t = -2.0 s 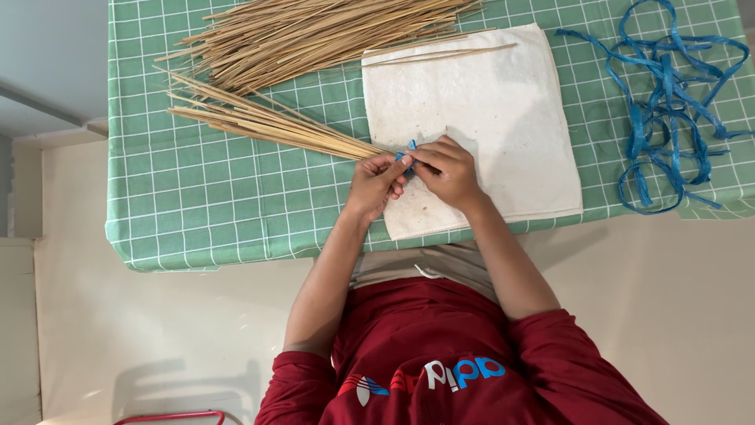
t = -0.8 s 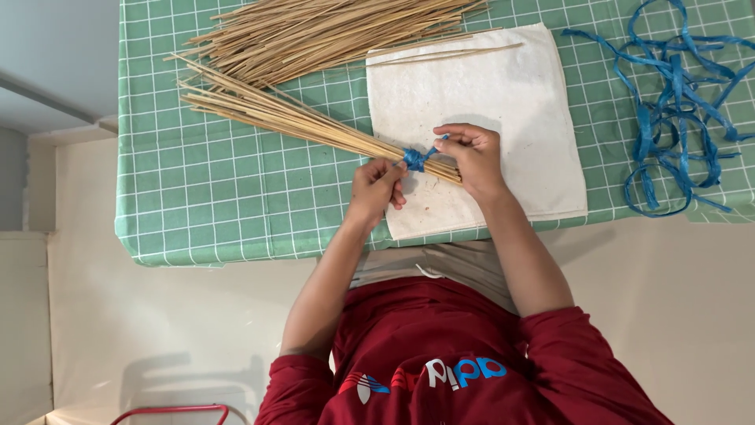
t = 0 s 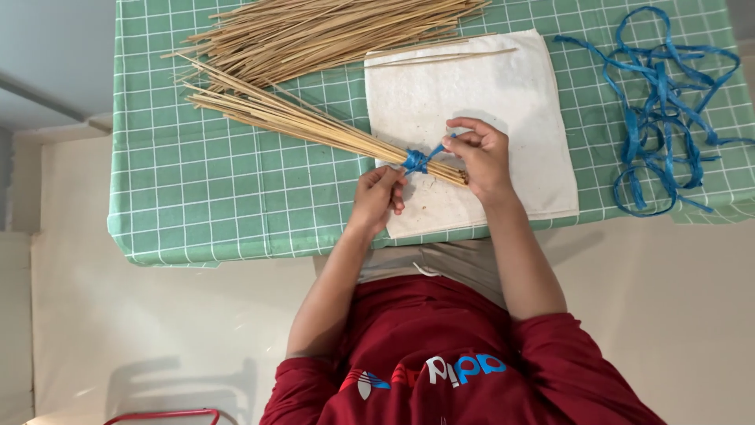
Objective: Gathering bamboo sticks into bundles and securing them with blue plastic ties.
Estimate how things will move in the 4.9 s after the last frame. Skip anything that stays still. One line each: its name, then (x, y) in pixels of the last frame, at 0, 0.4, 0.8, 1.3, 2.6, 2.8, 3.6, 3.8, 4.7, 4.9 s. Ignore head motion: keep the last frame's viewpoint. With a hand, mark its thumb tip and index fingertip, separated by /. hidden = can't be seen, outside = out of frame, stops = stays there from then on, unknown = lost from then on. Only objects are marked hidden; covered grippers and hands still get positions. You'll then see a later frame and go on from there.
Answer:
bamboo stick bundle with blue tie: (336, 136) (338, 138) (334, 139) (336, 140) (345, 110) (381, 93) (540, 73) (510, 91) (519, 163) (524, 163)
left hand: (403, 173)/(406, 183) (420, 173)/(423, 189) (417, 183)/(419, 195) (419, 183)/(421, 197) (358, 107)/(374, 98) (384, 93)/(400, 97) (369, 158)/(371, 151) (353, 156)/(356, 153) (375, 133)/(350, 99) (382, 133)/(363, 101)
right hand: (440, 143)/(448, 123) (438, 150)/(441, 146) (436, 149)/(437, 148) (443, 148)/(443, 146) (453, 180)/(445, 170) (414, 194)/(404, 170) (424, 142)/(427, 148) (439, 160)/(452, 155) (529, 167)/(533, 153) (533, 168)/(540, 165)

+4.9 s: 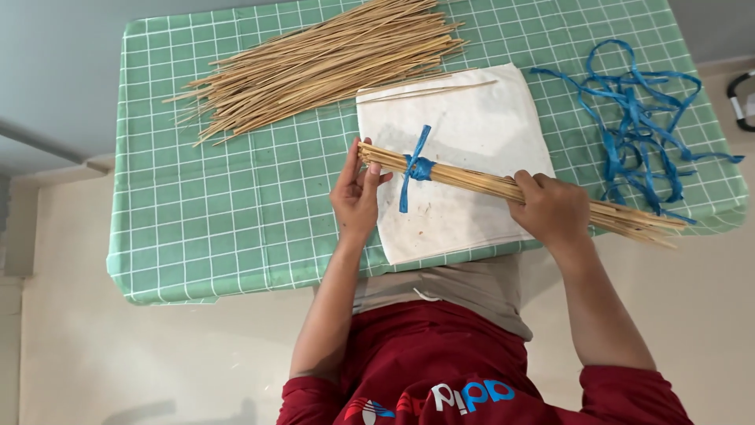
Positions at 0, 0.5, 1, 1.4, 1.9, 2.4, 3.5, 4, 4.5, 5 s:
bamboo stick bundle with blue tie: (510, 189) (490, 202) (470, 208) (478, 216) (449, 204) (451, 197) (440, 201) (441, 202) (451, 205) (462, 215)
left hand: (375, 167)/(356, 140) (379, 170)/(351, 142) (365, 169)/(329, 151) (364, 169)/(342, 155) (340, 163)/(312, 154) (341, 171)/(312, 153) (334, 168)/(312, 164) (335, 170)/(304, 150) (338, 166)/(315, 144) (297, 135)/(321, 152)
right hand: (519, 192)/(525, 189) (502, 212)/(508, 199) (483, 224)/(492, 207) (479, 228)/(496, 215) (461, 215)/(467, 207) (468, 206)/(468, 197) (449, 210)/(453, 199) (456, 210)/(454, 200) (464, 216)/(458, 204) (474, 230)/(466, 216)

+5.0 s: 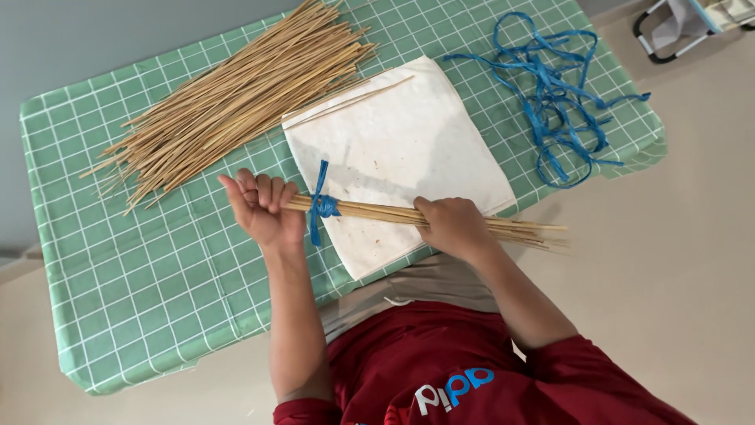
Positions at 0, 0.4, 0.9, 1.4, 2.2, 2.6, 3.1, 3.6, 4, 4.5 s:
bamboo stick bundle with blue tie: (407, 216) (403, 217) (411, 222) (497, 149) (475, 130) (486, 139) stops
small bunch of bamboo sticks: hidden hidden hidden hidden hidden hidden hidden hidden (224, 98) (218, 59)
left hand: (220, 180)/(251, 191) (211, 181)/(241, 207) (222, 175)/(247, 200) (297, 170)/(300, 160) (304, 178)/(307, 173) (302, 175)/(299, 164) (215, 154)/(218, 148) (203, 148)/(204, 147) (177, 153)/(177, 145) (223, 178)/(219, 163)
right hand: (427, 225)/(417, 213) (432, 234)/(437, 213) (435, 246)/(441, 226) (488, 158)/(497, 145) (459, 146)/(469, 120) (404, 174)/(404, 163) stops

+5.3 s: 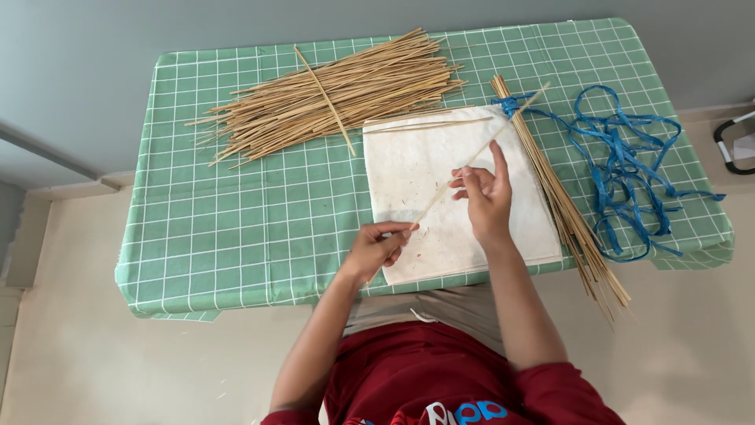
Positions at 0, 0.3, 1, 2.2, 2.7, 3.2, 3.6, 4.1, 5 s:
small bunch of bamboo sticks: (472, 162) (474, 182) (461, 200) (461, 191) (463, 191) (458, 187) (444, 190) (452, 192) (459, 194)
left hand: (408, 236)/(412, 226) (378, 243)/(382, 229) (351, 152)/(351, 157) (368, 217)/(371, 212) (374, 218)/(376, 211) (358, 208)/(357, 192) (348, 196)/(343, 189) (345, 192)/(341, 185) (312, 139)/(314, 141)
right hand: (468, 173)/(493, 146) (476, 177)/(479, 166) (470, 188)/(474, 178) (482, 186)/(494, 175) (481, 186)/(481, 173) (492, 183)/(491, 179) (484, 184)/(484, 181) stops

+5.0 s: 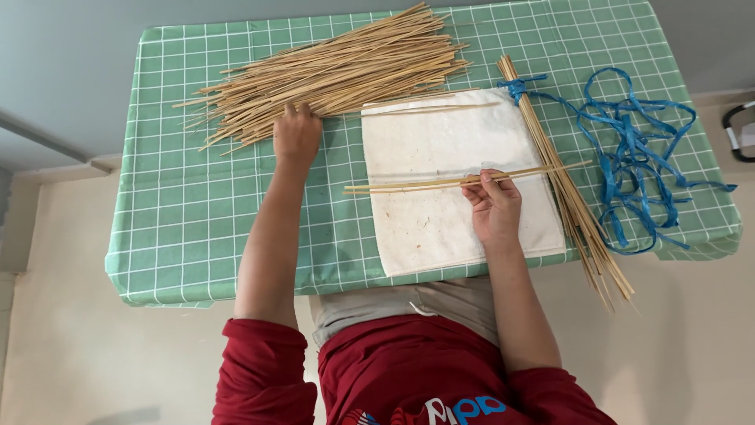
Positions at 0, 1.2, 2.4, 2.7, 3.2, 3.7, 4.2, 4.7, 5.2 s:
small bunch of bamboo sticks: (460, 182) (459, 183) (461, 182) (473, 182) (483, 180) (470, 177) stops
left hand: (306, 123)/(308, 125) (287, 116)/(283, 99) (346, 162)/(355, 157) (406, 192)/(411, 189) (408, 194)/(413, 191) (360, 175)/(348, 160) (345, 175)/(339, 159) (346, 175)/(343, 169) (340, 175)/(339, 163)

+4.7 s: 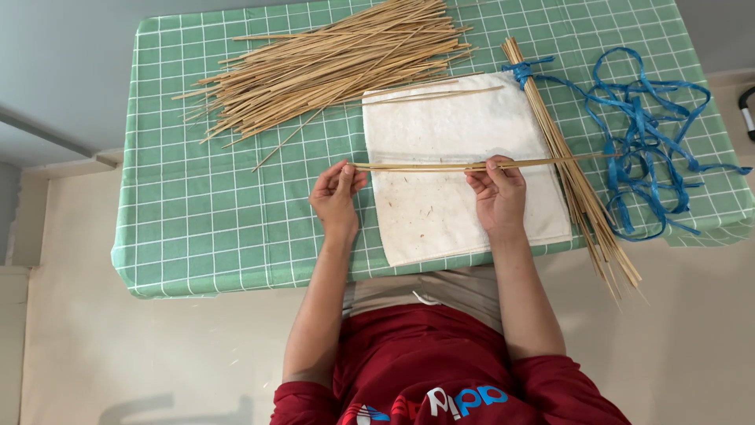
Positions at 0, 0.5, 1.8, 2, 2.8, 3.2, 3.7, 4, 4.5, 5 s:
small bunch of bamboo sticks: (472, 166) (475, 166) (490, 168) (494, 169) (497, 169) (498, 169) (498, 169) (507, 166) stops
left hand: (348, 166)/(345, 160) (342, 166)/(341, 154) (340, 150)/(341, 140) (337, 119)/(342, 116) (345, 101)/(344, 96) (346, 99)/(348, 99) (357, 94)/(374, 76) (429, 167)/(435, 166) (447, 178)/(462, 173) (420, 178)/(422, 168)
right hand: (490, 162)/(493, 160) (489, 163)/(489, 160) (495, 161)/(494, 163) (497, 164)/(496, 165) (493, 166)/(492, 166) (493, 166)/(492, 166) (493, 166)/(493, 165) (487, 167)/(487, 160) (477, 173)/(475, 164) (492, 166)/(487, 162)

